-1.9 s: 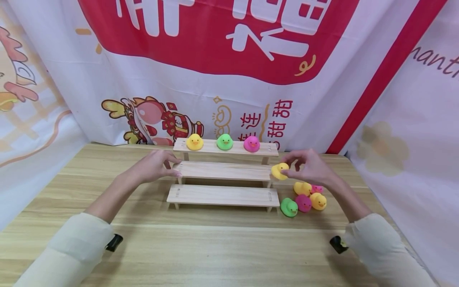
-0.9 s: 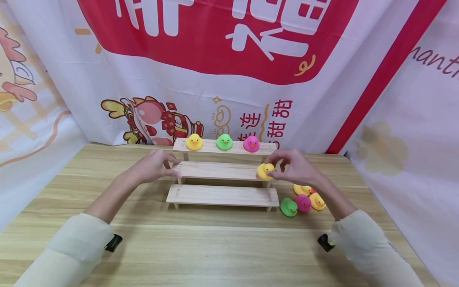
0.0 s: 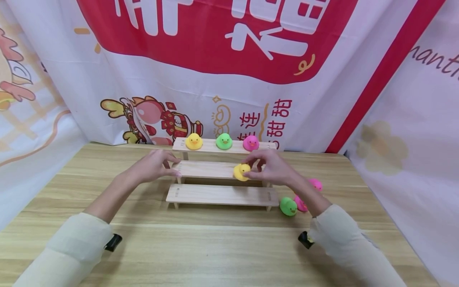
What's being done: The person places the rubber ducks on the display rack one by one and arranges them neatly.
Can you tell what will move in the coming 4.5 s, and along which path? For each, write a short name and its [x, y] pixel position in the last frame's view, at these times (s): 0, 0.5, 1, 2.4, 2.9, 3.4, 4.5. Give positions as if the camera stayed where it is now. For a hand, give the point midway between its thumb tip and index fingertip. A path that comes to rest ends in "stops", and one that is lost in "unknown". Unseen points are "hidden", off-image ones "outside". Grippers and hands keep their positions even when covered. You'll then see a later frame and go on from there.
yellow rubber duck: [242, 172] [229, 171] [219, 169] [199, 168] [193, 168] stops
right hand: [239, 171] [227, 170] [215, 168] [193, 167] [188, 166] [187, 165] [195, 163]

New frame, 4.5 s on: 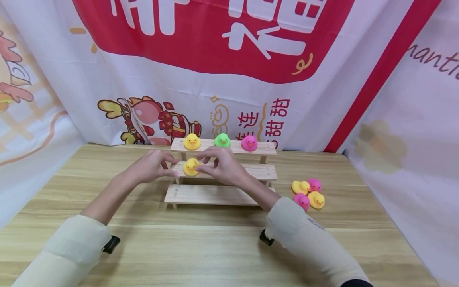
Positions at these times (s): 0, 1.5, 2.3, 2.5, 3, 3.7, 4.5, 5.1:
yellow rubber duck: [301, 187] [301, 187] [301, 187] [301, 187] [299, 187] [300, 187] [294, 184] [287, 180]
right hand: [193, 163] [265, 167] [291, 179] [294, 181] [297, 185] [297, 188] [290, 183] [282, 178]

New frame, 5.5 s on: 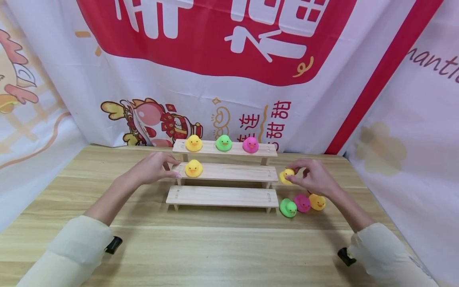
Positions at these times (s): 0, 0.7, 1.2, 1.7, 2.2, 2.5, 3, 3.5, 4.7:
yellow rubber duck: [287, 177] [279, 174] [270, 172] [254, 173] [237, 171] [230, 171] [224, 170] stops
right hand: [282, 175] [275, 171] [265, 170] [250, 172] [233, 169] [225, 169] [219, 167] [218, 167] [238, 169]

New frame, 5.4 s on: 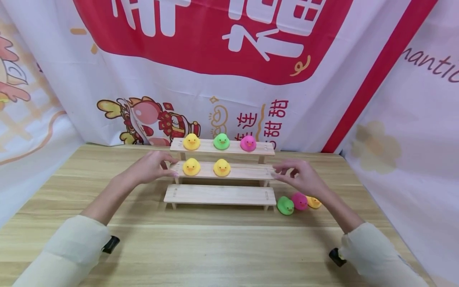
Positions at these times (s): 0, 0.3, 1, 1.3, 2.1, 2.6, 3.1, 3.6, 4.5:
pink rubber duck: [311, 185] [311, 185] [311, 184] [311, 184] [309, 182] [303, 176] [296, 173] [288, 171] [263, 172]
right hand: [270, 173] [289, 175] [307, 184] [308, 185] [306, 180] [300, 174] [293, 171] [286, 171] [261, 170]

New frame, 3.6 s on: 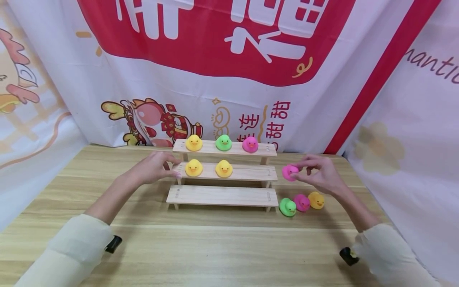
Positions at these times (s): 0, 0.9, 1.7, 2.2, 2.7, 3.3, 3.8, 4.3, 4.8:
pink rubber duck: [290, 172] [265, 173] [252, 170] stops
right hand: [288, 172] [263, 171] [248, 168] [248, 168] [252, 165] [273, 171] [278, 184] [279, 196] [282, 202]

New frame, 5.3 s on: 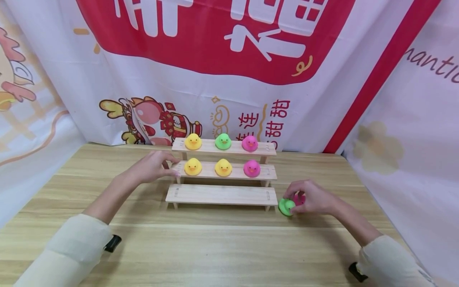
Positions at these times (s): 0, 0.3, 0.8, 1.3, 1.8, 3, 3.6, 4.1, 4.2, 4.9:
green rubber duck: [287, 206] [287, 206] [286, 203] [286, 195] [283, 193] [261, 193] [245, 192] [231, 191] [229, 191] [211, 194]
right hand: [283, 206] [283, 208] [282, 204] [283, 196] [280, 194] [257, 195] [241, 193] [228, 194] [226, 193] [208, 195]

